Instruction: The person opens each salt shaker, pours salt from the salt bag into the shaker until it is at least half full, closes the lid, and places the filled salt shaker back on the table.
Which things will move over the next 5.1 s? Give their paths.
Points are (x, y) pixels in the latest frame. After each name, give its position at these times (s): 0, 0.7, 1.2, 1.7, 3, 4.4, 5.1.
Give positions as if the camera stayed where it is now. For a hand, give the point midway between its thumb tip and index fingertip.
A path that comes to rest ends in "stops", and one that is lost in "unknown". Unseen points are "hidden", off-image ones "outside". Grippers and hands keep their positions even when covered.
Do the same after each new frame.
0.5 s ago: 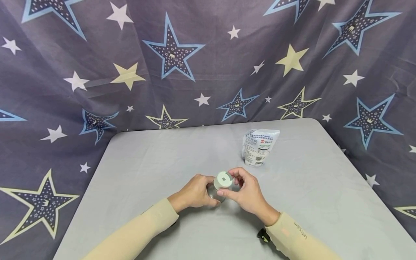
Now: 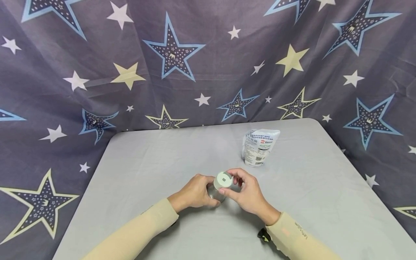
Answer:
pale green shaker lid: (224, 181) (223, 181) (224, 180) (225, 180) (229, 178) (235, 184) (238, 192)
left hand: (215, 195) (215, 195) (215, 195) (215, 195) (213, 196) (199, 185) (188, 180)
right hand: (217, 182) (217, 180) (217, 180) (219, 178) (222, 178) (229, 186) (232, 193)

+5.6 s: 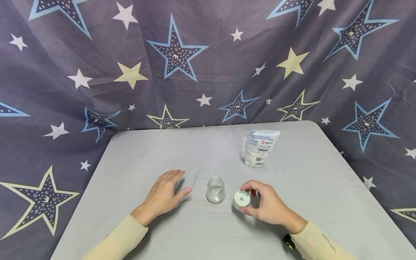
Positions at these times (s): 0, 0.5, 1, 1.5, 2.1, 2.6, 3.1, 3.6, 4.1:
pale green shaker lid: (241, 199) (243, 209) (245, 216) stops
right hand: (235, 201) (238, 211) (241, 217) (241, 215) (238, 215) (242, 196) (248, 185) (252, 180) (254, 178)

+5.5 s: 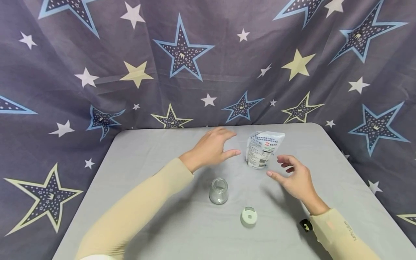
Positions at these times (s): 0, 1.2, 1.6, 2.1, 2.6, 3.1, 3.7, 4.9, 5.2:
white printed salt bag: (263, 150) (263, 150) (263, 150) (263, 149) (262, 149) (262, 150) (259, 154) (252, 158) (251, 160)
left hand: (233, 142) (252, 132) (256, 132) (258, 133) (255, 138) (255, 140) (248, 141) (238, 147) (237, 149)
right hand: (267, 164) (264, 158) (263, 159) (259, 159) (255, 159) (252, 159) (250, 161) (250, 170) (250, 172)

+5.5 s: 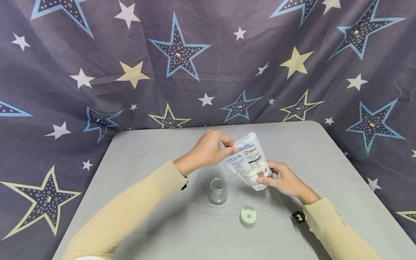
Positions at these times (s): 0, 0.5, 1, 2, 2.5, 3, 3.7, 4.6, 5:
white printed salt bag: (248, 162) (246, 165) (245, 167) (244, 170) (242, 172) (241, 172) stops
left hand: (231, 151) (223, 157) (219, 161) (214, 168) (212, 169) (212, 170) (212, 172) stops
right hand: (250, 174) (249, 177) (249, 179) (251, 182) (251, 183) (250, 182) (247, 181) (248, 179) (248, 178)

